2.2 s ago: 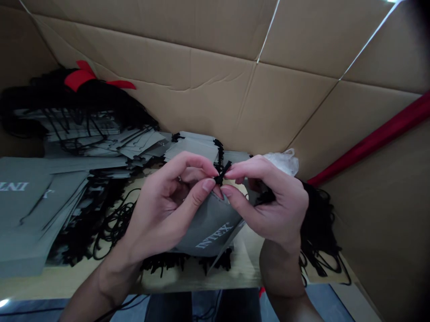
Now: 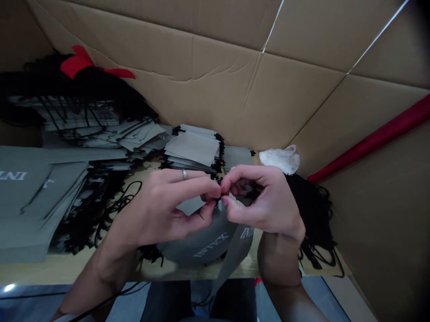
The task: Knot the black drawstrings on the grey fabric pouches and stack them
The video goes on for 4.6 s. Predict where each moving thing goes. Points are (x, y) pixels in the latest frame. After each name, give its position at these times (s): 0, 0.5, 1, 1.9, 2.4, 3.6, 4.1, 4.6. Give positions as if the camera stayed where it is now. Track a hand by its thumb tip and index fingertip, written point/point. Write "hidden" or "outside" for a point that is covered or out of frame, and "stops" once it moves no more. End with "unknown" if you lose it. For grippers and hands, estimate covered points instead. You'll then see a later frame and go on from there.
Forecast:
grey INTEX drawstring pouch: (202, 240) (200, 240) (195, 248) (188, 245) (182, 250) (201, 230) stops
grey INTEX drawstring pouch: (234, 255) (228, 248) (238, 265) (220, 253) hidden (228, 245) (246, 258) (236, 228)
left hand: (213, 199)/(220, 201) (210, 200)/(212, 212) (212, 209)/(215, 210) (210, 202)/(214, 202) (217, 193)/(220, 192) (221, 199)/(224, 203) (213, 188)/(222, 191) (224, 189)/(225, 168)
right hand: (224, 202)/(221, 196) (226, 202)/(221, 201) (225, 209)/(223, 206) (224, 201)/(224, 202) (228, 180)/(224, 186) (229, 181)/(230, 183) (227, 189)/(225, 170) (224, 182)/(232, 180)

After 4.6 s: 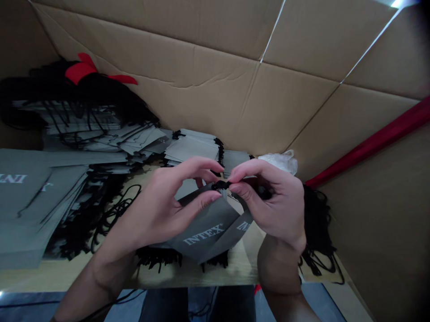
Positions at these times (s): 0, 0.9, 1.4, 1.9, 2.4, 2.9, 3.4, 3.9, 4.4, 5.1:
grey INTEX drawstring pouch: (200, 233) (197, 260) (187, 265) (199, 288) (189, 259) (186, 238) stops
grey INTEX drawstring pouch: (235, 233) (252, 278) (239, 267) (271, 280) (259, 244) (246, 239) (237, 228) (237, 220) (238, 229) (240, 234)
left hand: (223, 194)/(224, 174) (220, 206)/(219, 214) (228, 209)/(206, 226) (223, 213)/(223, 245) (216, 180)/(216, 184) (213, 175)/(215, 186) (225, 180)/(222, 192) (225, 182)/(224, 190) (224, 182)/(222, 191) (224, 180)/(218, 193)
right hand: (224, 187)/(231, 185) (218, 217)/(226, 199) (211, 216)/(223, 198) (235, 201)/(236, 199) (265, 169)/(252, 195) (253, 181)/(234, 161) (243, 186)/(244, 192) (241, 185)/(242, 198) (237, 192)/(242, 194) (233, 194)/(245, 192)

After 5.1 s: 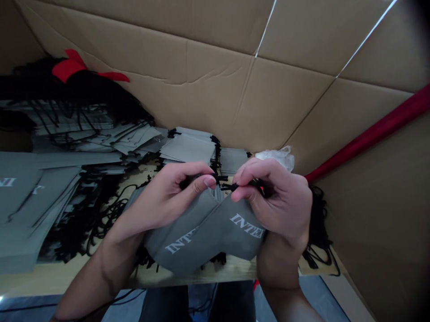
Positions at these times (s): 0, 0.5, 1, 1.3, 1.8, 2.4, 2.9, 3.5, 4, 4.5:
grey INTEX drawstring pouch: (180, 237) (184, 244) (186, 287) (201, 302) (245, 300) outside (269, 321) (264, 307) (260, 304) (258, 302)
grey INTEX drawstring pouch: (234, 231) (227, 231) (225, 273) (246, 288) outside outside outside outside outside outside
bunch of grey pouches: hidden (132, 225) (132, 225) (132, 225) (132, 225) (132, 225) (151, 213) (153, 211) (154, 211) (152, 215)
left hand: (217, 178)/(213, 190) (226, 195)/(216, 213) (240, 230)/(214, 253) (250, 235)/(246, 243) (201, 209)/(214, 217) (131, 252)/(134, 214) (134, 231)/(143, 206) (137, 234)/(147, 201) (139, 230)/(146, 204) (160, 229)/(153, 199)
right hand: (227, 191)/(239, 189) (215, 200)/(219, 195) (244, 216)/(230, 212) (255, 232)/(245, 221) (357, 233)/(320, 235) (322, 230)/(317, 235) (294, 220)/(295, 229) (284, 216)/(285, 226) (279, 215)/(280, 225) (277, 216)/(277, 225)

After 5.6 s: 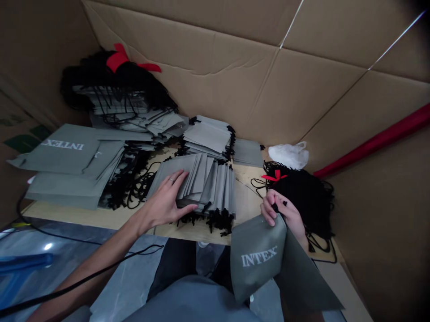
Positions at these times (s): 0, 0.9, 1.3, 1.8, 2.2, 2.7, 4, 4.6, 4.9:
grey INTEX drawstring pouch: (257, 255) (259, 260) (259, 260) (251, 256) (260, 238) (255, 231) (255, 226) (255, 224) (252, 222)
grey INTEX drawstring pouch: (306, 277) (306, 289) (303, 289) (274, 275) hidden hidden hidden hidden hidden
bunch of grey pouches: (180, 177) (137, 136) (202, 180) (200, 180) (198, 180) (195, 184) stops
left hand: (195, 204)/(188, 173) (130, 162)/(138, 167) (201, 202)/(213, 183) (215, 213)/(210, 183) (219, 219)/(214, 189) (160, 167)/(163, 164) (182, 165)/(179, 162) (183, 159)/(182, 153) (187, 158)/(183, 153)
right hand: (272, 195)/(272, 205) (277, 199)/(276, 210) (277, 199)/(275, 210) (246, 192)/(242, 199) (219, 181)/(233, 196) (221, 185)/(235, 190) (220, 184)/(229, 189) (220, 180)/(230, 188) (217, 178)/(229, 187)

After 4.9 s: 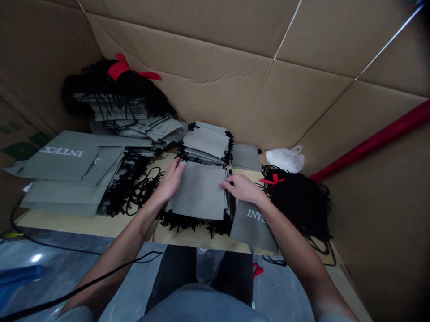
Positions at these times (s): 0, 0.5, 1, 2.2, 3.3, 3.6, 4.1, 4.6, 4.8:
grey INTEX drawstring pouch: (252, 226) (258, 229) (251, 220) (234, 221) (222, 188) (232, 178) (245, 168) (235, 174) (218, 201)
grey INTEX drawstring pouch: hidden hidden (274, 227) (312, 247) (253, 198) (254, 191) (264, 190) (252, 191) (243, 207)
bunch of grey pouches: (198, 191) (188, 155) stops
left hand: (186, 163)/(183, 158) (170, 167)/(179, 158) (184, 175)/(186, 162) (225, 180)/(219, 190) (217, 166)/(213, 175) (212, 162)/(211, 161) (212, 153)/(212, 142) (219, 158)/(217, 140) (233, 183)/(240, 172)
right hand: (217, 183)/(229, 192) (235, 166)/(239, 185) (247, 157)/(247, 172) (283, 130)/(264, 151) (253, 151)/(253, 152) (267, 144)/(266, 147) (287, 141)/(287, 144) (270, 143)/(271, 148) (238, 161)/(240, 161)

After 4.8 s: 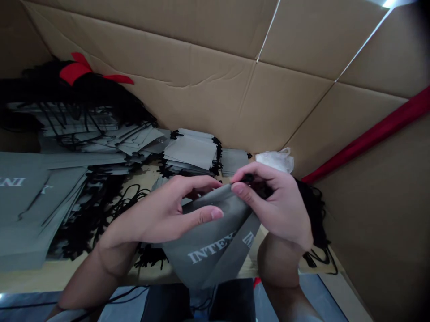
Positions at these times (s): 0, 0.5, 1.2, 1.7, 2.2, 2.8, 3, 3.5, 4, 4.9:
grey INTEX drawstring pouch: (205, 243) (193, 242) (195, 237) (193, 240) (194, 241) (192, 247) (192, 256) (193, 247) (198, 241) (184, 208)
grey INTEX drawstring pouch: (239, 250) (226, 236) (238, 241) (235, 243) (234, 244) (225, 247) (227, 258) (256, 276) (263, 311) (253, 212)
left hand: (224, 213)/(231, 196) (221, 190)/(224, 190) (218, 190)/(217, 198) (219, 189)/(218, 197) (222, 193)/(218, 209) (219, 197)/(211, 221) (220, 210)/(207, 234) (183, 180)/(185, 186) (173, 246)/(167, 251) (148, 165)/(151, 181)
right hand: (228, 183)/(230, 184) (220, 179)/(223, 174) (225, 183)/(226, 176) (224, 188)/(223, 180) (223, 186)/(227, 188) (215, 202)/(218, 195) (215, 208)/(217, 205) (220, 234)/(234, 227) (228, 236)/(235, 229) (238, 181)/(241, 176)

